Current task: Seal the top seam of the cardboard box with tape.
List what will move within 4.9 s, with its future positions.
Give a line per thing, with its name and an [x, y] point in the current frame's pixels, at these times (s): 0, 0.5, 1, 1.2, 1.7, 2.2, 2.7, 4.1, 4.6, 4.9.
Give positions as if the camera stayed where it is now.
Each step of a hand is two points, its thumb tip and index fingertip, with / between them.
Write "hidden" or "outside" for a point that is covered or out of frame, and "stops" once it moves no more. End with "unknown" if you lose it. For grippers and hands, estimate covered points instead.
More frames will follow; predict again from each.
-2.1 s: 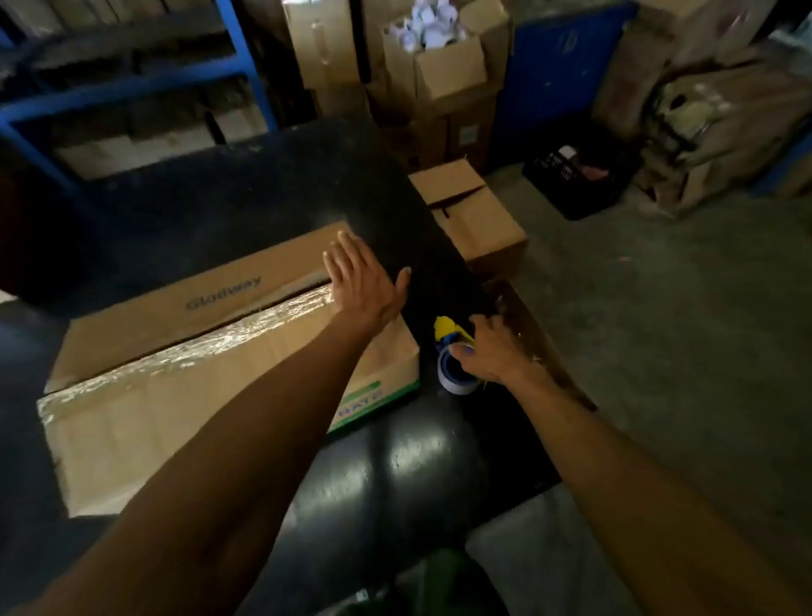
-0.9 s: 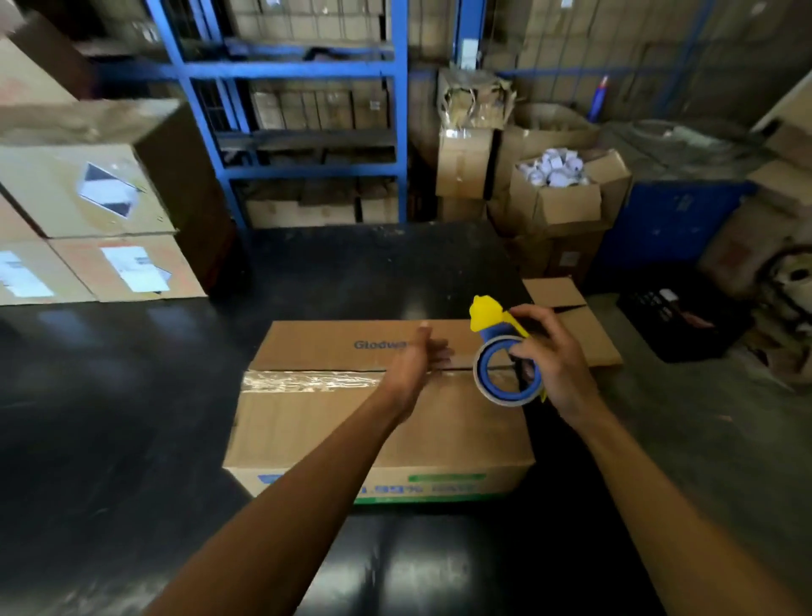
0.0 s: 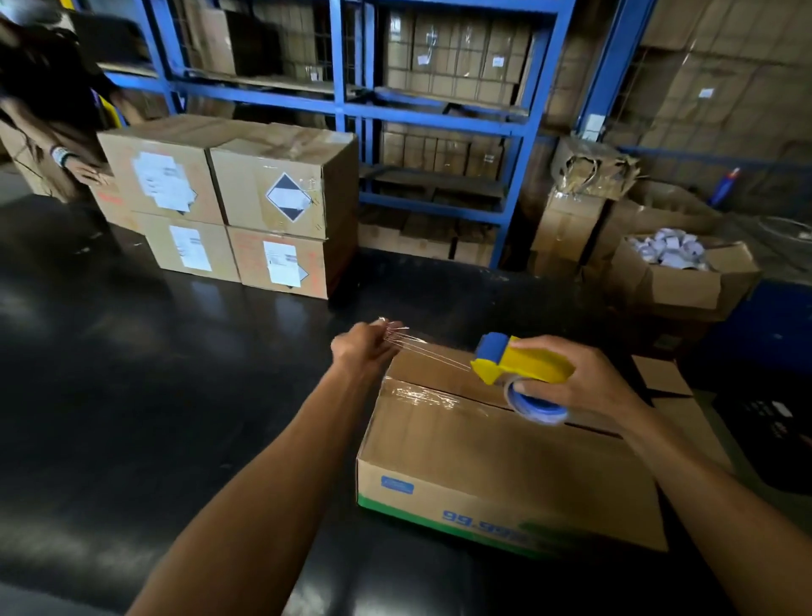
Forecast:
yellow and blue tape dispenser: [525, 377] [491, 400] [487, 400] [485, 400] [485, 400] [487, 401] [544, 417] [612, 433] [686, 453] [690, 454]
left hand: [386, 326]/[392, 328] [378, 373]/[386, 368] [376, 383]/[380, 381] [381, 380]/[348, 362] [406, 396]/[386, 373] [413, 402]/[399, 376] [492, 436]/[482, 412] [572, 459]/[543, 413] [582, 459]/[548, 413] [673, 503]/[608, 433]
right hand: [515, 387]/[513, 343] [489, 417]/[476, 385] [484, 414]/[472, 381] [485, 415]/[472, 384] [482, 414]/[469, 385] [484, 411]/[472, 385] [542, 428]/[528, 400] [608, 440]/[583, 411] [687, 465]/[658, 433] [688, 466]/[658, 432]

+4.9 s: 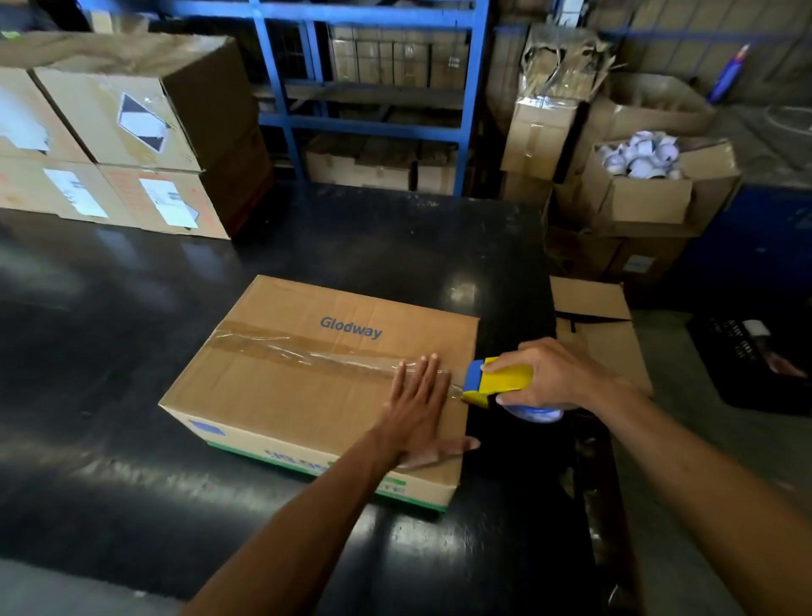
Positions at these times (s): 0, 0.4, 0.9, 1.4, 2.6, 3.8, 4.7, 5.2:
Glodway cardboard box: [332, 387] [332, 387] [332, 387] [355, 390] [343, 405] stops
yellow and blue tape dispenser: [507, 387] [516, 393] [515, 370] [458, 366] [271, 507] [321, 538] [320, 534] [398, 560]
left hand: [473, 439]/[443, 367] [472, 440]/[445, 368] [476, 390]/[419, 345] [375, 487]/[397, 396] [250, 441]/[261, 446] [200, 488]/[194, 482] [265, 512]/[291, 469] [261, 517]/[285, 463]
right hand: [498, 400]/[485, 365] [510, 408]/[493, 375] [510, 391]/[500, 357] [440, 356]/[459, 323] [262, 521]/[270, 455] [321, 595]/[311, 522] [308, 584]/[315, 524] [399, 601]/[387, 527]

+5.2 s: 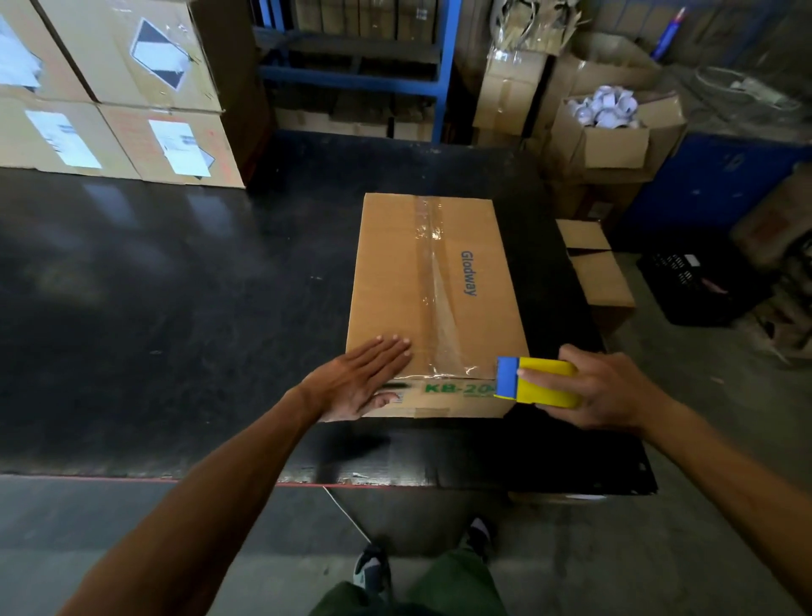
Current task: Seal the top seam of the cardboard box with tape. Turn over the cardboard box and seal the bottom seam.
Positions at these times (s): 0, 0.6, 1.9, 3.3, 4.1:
Glodway cardboard box: [434, 305] [434, 305] [434, 305] [401, 280] [384, 275]
yellow and blue tape dispenser: [539, 384] [541, 382] [560, 365] [510, 251] [531, 242]
left hand: [395, 391]/[405, 348] [472, 384]/[473, 339] [540, 370]/[492, 344] [440, 328]/[429, 273] [525, 300]/[459, 270]
right hand: [546, 409]/[525, 364] [550, 411]/[529, 369] [577, 404]/[557, 367] [497, 239]/[511, 220] [522, 227]/[540, 212]

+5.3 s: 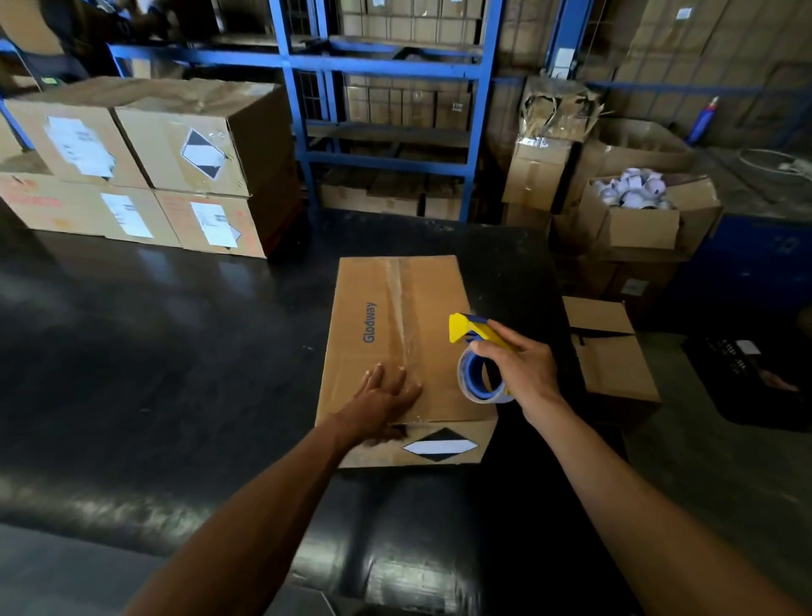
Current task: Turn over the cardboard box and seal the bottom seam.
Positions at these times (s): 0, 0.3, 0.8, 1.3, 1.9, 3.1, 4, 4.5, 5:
Glodway cardboard box: [403, 358] [421, 372] [440, 365] stops
yellow and blue tape dispenser: [482, 358] [475, 379] [482, 396] [453, 407] [417, 424] [434, 437] [502, 440] [507, 440] [552, 439]
left hand: [404, 435]/[418, 379] [404, 447]/[430, 393] [440, 442]/[449, 385] [407, 355]/[442, 384] [371, 402]/[386, 417] [353, 433]/[323, 387] [388, 442]/[395, 401] [448, 440]/[457, 404] [456, 442]/[461, 404]
right hand: [471, 343]/[488, 325] [461, 363]/[475, 341] [469, 380]/[485, 356] [454, 420]/[458, 367] [429, 448]/[416, 393] [452, 484]/[429, 437] [517, 482]/[494, 434] [521, 481]/[495, 437] [556, 472]/[529, 420]

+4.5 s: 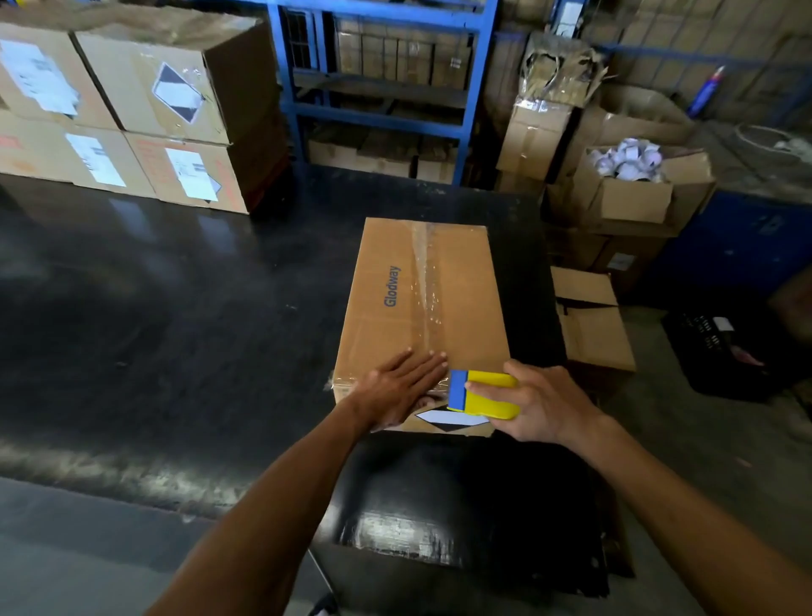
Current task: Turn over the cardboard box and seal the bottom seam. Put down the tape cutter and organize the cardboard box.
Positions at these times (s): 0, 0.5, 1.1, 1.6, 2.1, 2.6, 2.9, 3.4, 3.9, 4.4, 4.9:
Glodway cardboard box: [422, 324] [422, 324] [422, 324] [422, 324] [422, 324] [422, 324] [422, 324] [410, 315] [400, 313] [402, 311] [405, 306]
yellow and blue tape dispenser: [486, 395] [530, 395] [594, 401] [552, 404] [561, 416] [544, 441] [541, 432] stops
left hand: [429, 397]/[439, 363] [436, 399]/[443, 363] [465, 399]/[474, 362] [471, 397]/[474, 363] [516, 376]/[501, 344] [521, 379]/[474, 336] [526, 376]/[441, 344] [502, 383]/[424, 343] [358, 397]/[355, 314] [348, 375]/[337, 300] [367, 351]/[349, 285]
right hand: [497, 435]/[475, 394] [532, 428]/[509, 379] [590, 431]/[568, 381] [549, 435]/[532, 400] [548, 402]/[548, 385] [545, 434]/[545, 439] [535, 342]/[549, 325] [461, 345]/[459, 320] [376, 352]/[403, 316] [399, 335]/[430, 307] [413, 329]/[451, 305]

